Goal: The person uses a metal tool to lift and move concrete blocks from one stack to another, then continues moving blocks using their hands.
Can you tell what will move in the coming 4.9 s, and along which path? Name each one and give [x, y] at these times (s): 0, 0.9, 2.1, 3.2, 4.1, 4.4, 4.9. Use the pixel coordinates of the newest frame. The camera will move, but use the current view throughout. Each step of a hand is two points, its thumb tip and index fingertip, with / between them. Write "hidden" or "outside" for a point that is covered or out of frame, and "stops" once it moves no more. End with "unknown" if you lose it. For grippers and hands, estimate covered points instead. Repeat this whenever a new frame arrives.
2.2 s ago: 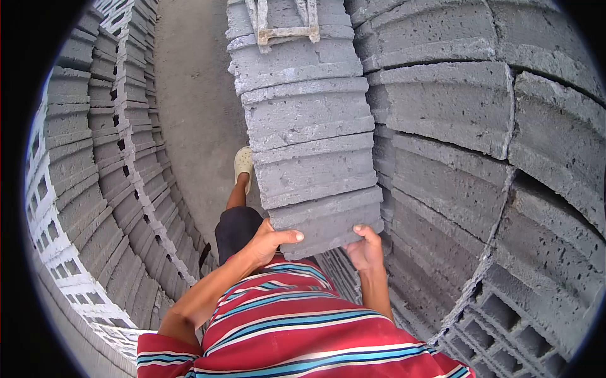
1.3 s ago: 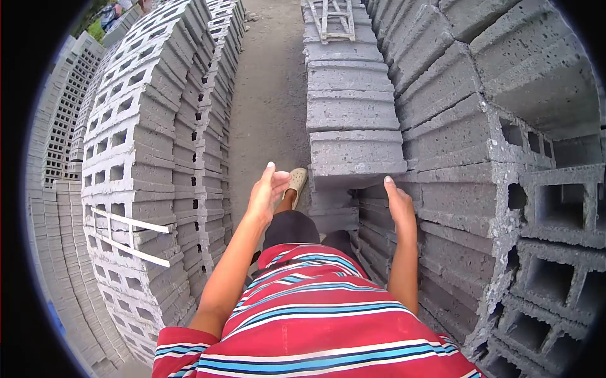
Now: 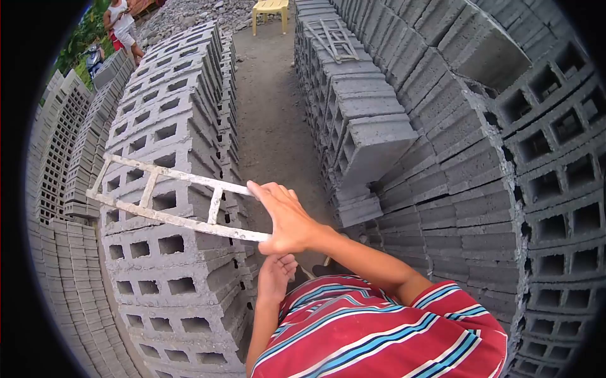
rusty ladder-shaped metal frame: [175, 198] [383, 153] [370, 144] [363, 145] [367, 137] [370, 123] [377, 119]
bunch of gray ladder-shaped metal frames: hidden hidden hidden hidden hidden [347, 152] [325, 143]
left hand: [272, 252]/[284, 253] [335, 136]/[348, 144] [338, 131]/[358, 141] [338, 129]/[360, 139] [341, 128]/[356, 137] [346, 136]/[346, 144] [335, 122]/[335, 126]
right hand: [267, 242]/[254, 181] [402, 216]/[389, 195] [384, 206]/[377, 181] [378, 205]/[374, 181] [384, 201]/[376, 176] [391, 199]/[384, 171] [392, 183]/[379, 163]

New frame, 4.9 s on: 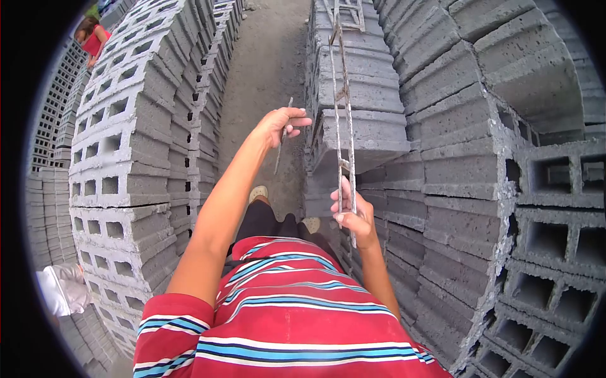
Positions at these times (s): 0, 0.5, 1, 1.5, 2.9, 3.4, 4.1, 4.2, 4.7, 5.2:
rusty ladder-shaped metal frame: [344, 128] [327, 110] [326, 114] [307, 105] [311, 104] [308, 108] [301, 109] [297, 99] [316, 106] [315, 98]
bunch of gray ladder-shaped metal frames: [284, 134] [299, 113] [309, 109] [307, 102] stops
left hand: [302, 110]/[304, 114] [308, 87]/[313, 95] [313, 90]/[322, 94] [305, 88]/[316, 89] [301, 81]/[315, 87] [301, 83]/[316, 89] stops
right hand: [342, 219]/[340, 181] [318, 187]/[321, 165] [314, 200]/[322, 176] [298, 188]/[322, 153] [288, 182]/[314, 155] [292, 187]/[316, 156] [287, 189]/[313, 159] [286, 186]/[312, 151] [298, 182]/[321, 156] [295, 176]/[319, 146]

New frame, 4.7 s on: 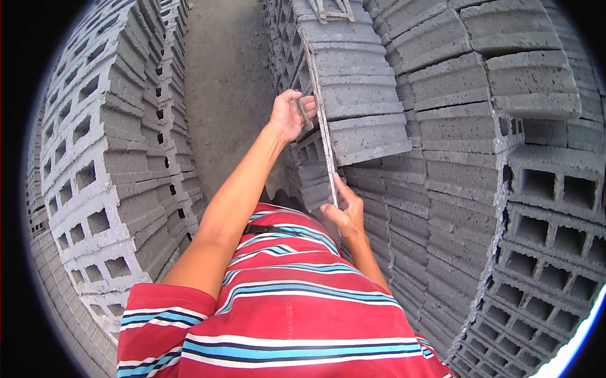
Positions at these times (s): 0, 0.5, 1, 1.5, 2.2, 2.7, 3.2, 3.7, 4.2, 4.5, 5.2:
rusty ladder-shaped metal frame: [322, 123] [325, 119] [323, 124] [322, 117] [328, 111] [359, 110] [351, 106] [340, 109] [346, 115] [353, 111] [473, 56]
bunch of gray ladder-shaped metal frames: [304, 114] [304, 115] [304, 113] [304, 113] [305, 114] [300, 117] [305, 112] [289, 98] [263, 100] [255, 82] [264, 75]
left hand: [299, 93]/[315, 100] [298, 91]/[314, 98] [300, 90]/[315, 97] [299, 92]/[314, 98] [301, 92]/[312, 99] [318, 98]/[314, 98] [316, 90]/[316, 98] [315, 90]/[315, 96] [266, 84]/[270, 89] [276, 72]/[276, 70] [271, 55]/[278, 57]
right hand: [324, 209]/[336, 175] [325, 210]/[337, 171] [325, 204]/[333, 174] [329, 210]/[335, 174] [334, 213]/[340, 172] [353, 219]/[360, 177] [355, 215]/[359, 176] [351, 199]/[344, 167] [357, 212]/[350, 179] [368, 211]/[358, 173] [427, 182]/[424, 92]

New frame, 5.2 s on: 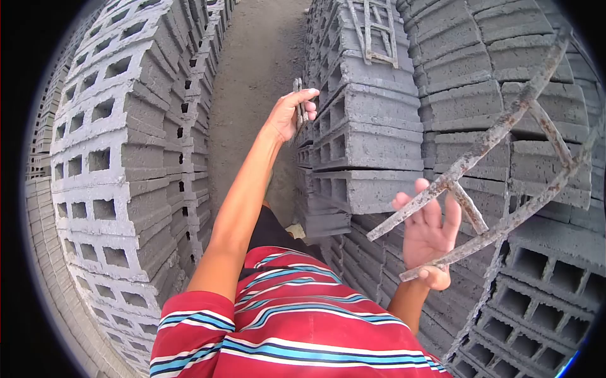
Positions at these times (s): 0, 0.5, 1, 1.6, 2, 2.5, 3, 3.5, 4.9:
rusty ladder-shaped metal frame: [507, 165] [459, 70] [421, 24] [426, 19] [413, 13] [410, 5] [394, 9] [402, 3] [405, 0]
bunch of gray ladder-shaped metal frames: [299, 109] [287, 105] [313, 109] [320, 107] [320, 108] [319, 107] stops
left hand: [312, 91]/[317, 93] [319, 93]/[322, 97] [337, 102]/[337, 105] [346, 98]/[344, 105] [346, 102]/[344, 107] [346, 103]/[343, 106] [346, 101]/[343, 104] [345, 103]/[343, 108] [344, 105]/[343, 110]
right hand: [430, 271]/[452, 185] [449, 83]/[450, 72] [446, 50]/[392, 52] [449, 47]/[396, 45] [429, 35]/[386, 46] [417, 26]/[376, 45] [407, 25]/[369, 46] [421, 22]/[376, 42] [430, 24]/[379, 36]

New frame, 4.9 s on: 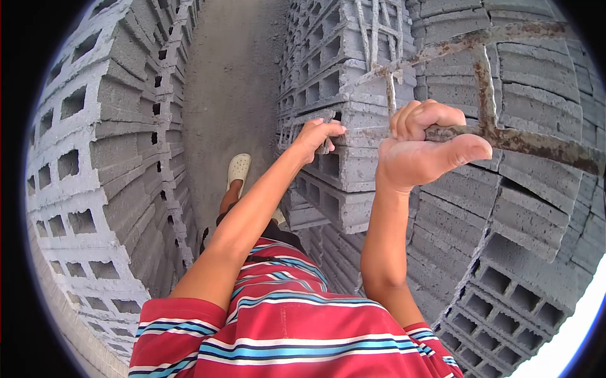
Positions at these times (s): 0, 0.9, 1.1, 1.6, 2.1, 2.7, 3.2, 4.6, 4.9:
rusty ladder-shaped metal frame: [473, 92] [446, 82] [476, 86] [450, 73] [466, 84] [440, 82] [472, 90] [489, 95] [465, 91]
right hand: [490, 153]/[423, 120] [461, 133]/[403, 119] [494, 156]/[423, 116] [466, 125]/[401, 111] [461, 130]/[403, 114] [450, 128]/[392, 113] [470, 146]/[416, 123] [496, 154]/[433, 123] [469, 143]/[413, 121]

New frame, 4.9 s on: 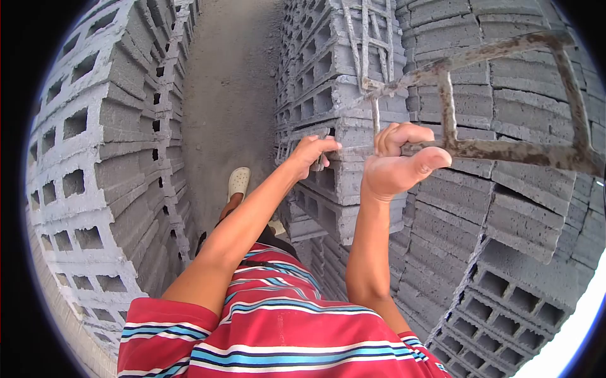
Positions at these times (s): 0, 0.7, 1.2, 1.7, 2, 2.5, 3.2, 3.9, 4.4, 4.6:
rusty ladder-shaped metal frame: [448, 109] [443, 104] [447, 117] [470, 120] [463, 119] [442, 121] [489, 146] [508, 176] [544, 246] [536, 252]
bunch of gray ladder-shaped metal frames: [308, 145] [308, 145] [308, 147] [311, 147] [311, 148] [312, 148] [317, 145] [274, 126] outside [457, 14]
left hand: [337, 146]/[332, 142] [337, 148]/[331, 144] [338, 150]/[332, 146] [340, 150]/[331, 146] [340, 149]/[333, 145] [340, 149]/[334, 144] [342, 138]/[335, 139] [284, 120]/[278, 121] [450, 44]/[427, 21] [417, 70]/[412, 57]
right hand: [451, 161]/[398, 140] [447, 155]/[395, 138] [441, 167]/[401, 148] [470, 177]/[414, 150] [461, 172]/[410, 148] [447, 174]/[401, 151] [487, 202]/[437, 163] [504, 227]/[459, 198] [512, 297]/[485, 266] [502, 302]/[476, 276]

